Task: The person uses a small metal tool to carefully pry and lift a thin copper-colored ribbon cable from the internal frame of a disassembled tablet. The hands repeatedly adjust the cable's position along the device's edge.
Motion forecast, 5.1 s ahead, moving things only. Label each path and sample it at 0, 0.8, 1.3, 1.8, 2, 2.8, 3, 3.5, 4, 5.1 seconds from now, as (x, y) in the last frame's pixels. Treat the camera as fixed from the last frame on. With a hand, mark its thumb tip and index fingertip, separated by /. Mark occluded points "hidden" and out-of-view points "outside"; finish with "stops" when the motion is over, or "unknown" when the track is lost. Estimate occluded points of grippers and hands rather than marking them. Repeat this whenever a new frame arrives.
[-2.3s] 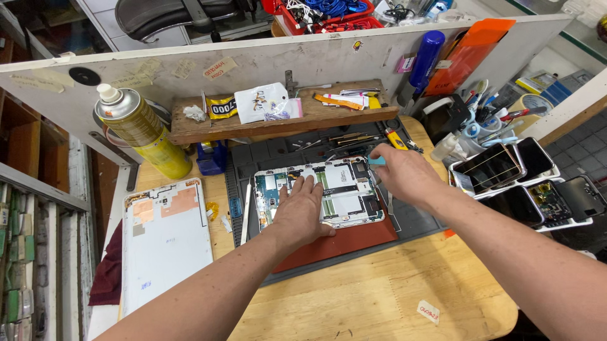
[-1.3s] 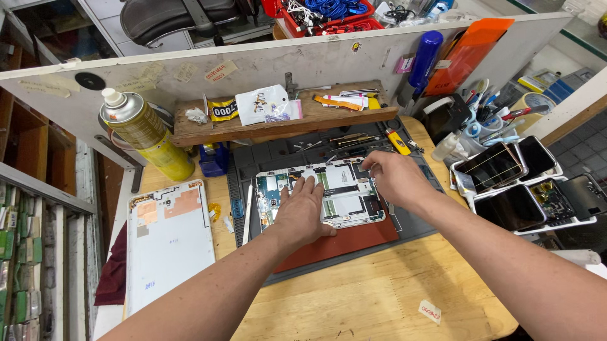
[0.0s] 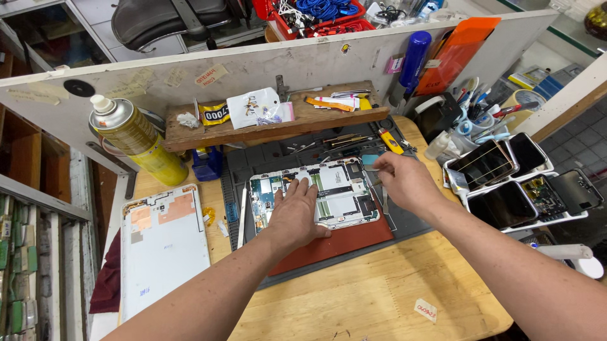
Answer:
small brass-colored precision screwdriver: (377, 182) (379, 182) (394, 177) (355, 196) (353, 192) (389, 182) (395, 174) (388, 173) (386, 173) (367, 160)
left hand: (331, 239)/(314, 188) (332, 239)/(315, 188) (341, 212)/(327, 184) (325, 197)/(327, 203) (279, 187)/(283, 192) (260, 163)/(260, 158) (293, 180)/(289, 170) (324, 234)/(315, 184) stops
right hand: (379, 173)/(376, 165) (384, 176)/(376, 167) (399, 174)/(398, 164) (367, 188)/(362, 182) (364, 186)/(360, 180) (398, 176)/(397, 170) (400, 167)/(401, 161) (389, 168)/(389, 160) (391, 167)/(391, 160) (373, 164)/(367, 157)

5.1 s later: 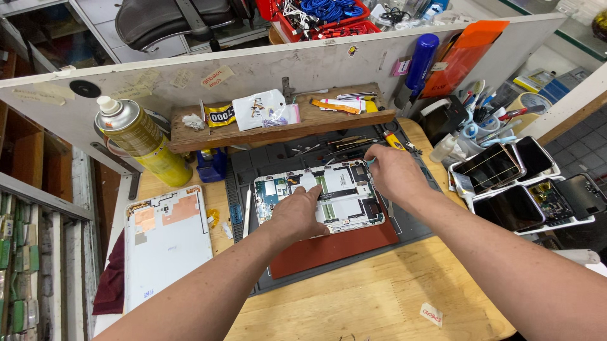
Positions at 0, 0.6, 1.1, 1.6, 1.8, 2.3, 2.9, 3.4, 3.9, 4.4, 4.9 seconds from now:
small brass-colored precision screwdriver: (370, 163) (377, 153) (373, 164) (389, 173) (386, 179) (397, 186) (390, 182) (388, 180) (386, 179) (387, 180) hidden
right hand: (376, 167)/(370, 160) (382, 162)/(374, 147) (378, 159)/(367, 148) (393, 168)/(382, 160) (385, 162)/(378, 164) (402, 159)/(398, 163) (395, 171)/(395, 165) (392, 170)/(392, 164) (391, 170)/(390, 163) (390, 170)/(390, 164) (371, 166)/(376, 165)

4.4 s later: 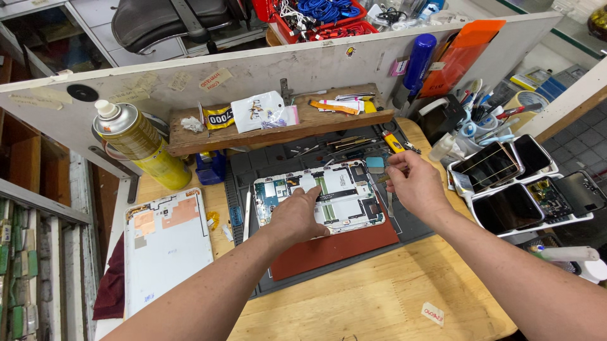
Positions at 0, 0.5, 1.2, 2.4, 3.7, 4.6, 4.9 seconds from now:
right hand: (389, 169)/(389, 163) (370, 165)/(376, 164) (371, 172)/(368, 162) (370, 171)/(354, 159) (366, 165)/(363, 162) (382, 169)/(379, 159) (385, 170)/(374, 157)

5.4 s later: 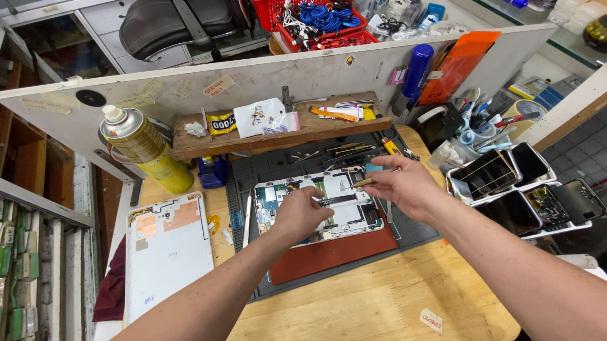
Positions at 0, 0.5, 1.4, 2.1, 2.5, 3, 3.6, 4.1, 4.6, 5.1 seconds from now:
small brass-colored precision screwdriver: (366, 181) (341, 200) (382, 192) (386, 198) (389, 197) hidden hidden hidden (381, 201) (384, 194)
left hand: (332, 215)/(321, 197) (318, 205)/(320, 205) (256, 163)/(260, 165) (321, 248)/(316, 196) (323, 248)/(318, 197) (322, 249)/(318, 200) (323, 249)/(319, 197) (324, 249)/(318, 200) stops
right hand: (375, 173)/(373, 161) (350, 190)/(349, 181) (392, 184)/(390, 176) (391, 191)/(389, 180) (393, 188)/(393, 178) (376, 186)/(376, 176) (362, 188)/(356, 183) (369, 182)/(364, 179) (381, 186)/(374, 182) (378, 188)/(372, 180)

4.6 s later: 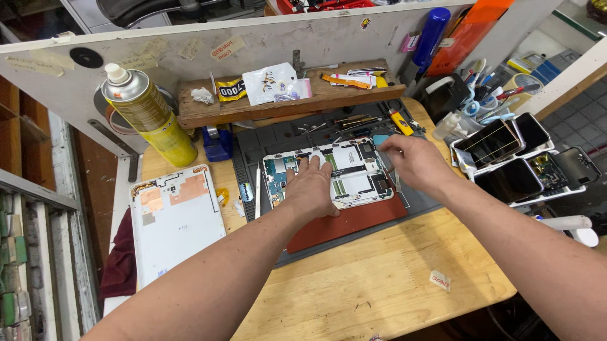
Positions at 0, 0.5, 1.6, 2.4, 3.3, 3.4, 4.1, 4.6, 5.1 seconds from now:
small brass-colored precision screwdriver: (392, 170) (395, 163) (409, 183) (417, 181) (420, 185) (420, 186) (408, 180) (390, 169) (388, 171)
left hand: (337, 219)/(328, 175) (337, 218)/(329, 174) (380, 175)/(387, 159) (384, 184)/(387, 166) (380, 187)/(384, 168) (377, 184)/(379, 162) (264, 140)/(264, 131) (327, 197)/(317, 161) (336, 210)/(325, 164)
right hand: (392, 156)/(385, 152) (390, 158)/(384, 150) (414, 170)/(409, 165) (422, 170)/(417, 165) (426, 173)/(421, 168) (425, 172)/(420, 168) (415, 169)/(409, 164) (397, 159)/(394, 152) (391, 163)/(388, 155)

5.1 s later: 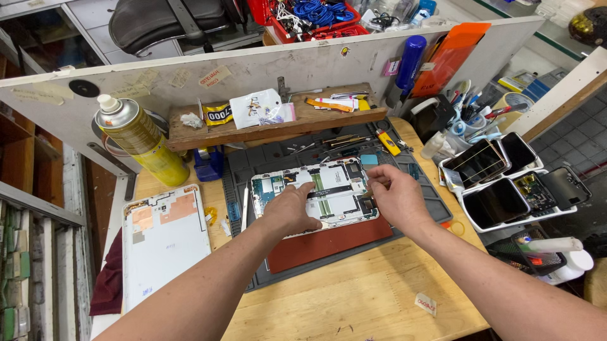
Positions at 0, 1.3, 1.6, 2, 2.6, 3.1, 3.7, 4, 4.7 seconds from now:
small brass-colored precision screwdriver: (371, 192) hidden hidden (355, 184) (368, 188) (383, 193) (384, 195) (387, 194) (384, 198)
left hand: (320, 231)/(311, 185) (320, 231)/(312, 183) (320, 231)/(312, 183) (321, 231)/(313, 183) (320, 231)/(311, 183) (346, 196)/(355, 185) (352, 204)/(362, 191) (353, 205)/(362, 190) (258, 164)/(263, 154)
right hand: (373, 184)/(371, 176) (354, 186)/(344, 176) (353, 183)/(345, 174) (358, 185)/(350, 176) (375, 186)/(367, 177) (386, 188)/(383, 181) (392, 187)/(388, 183) (394, 187)/(389, 183) (393, 191)/(388, 188)

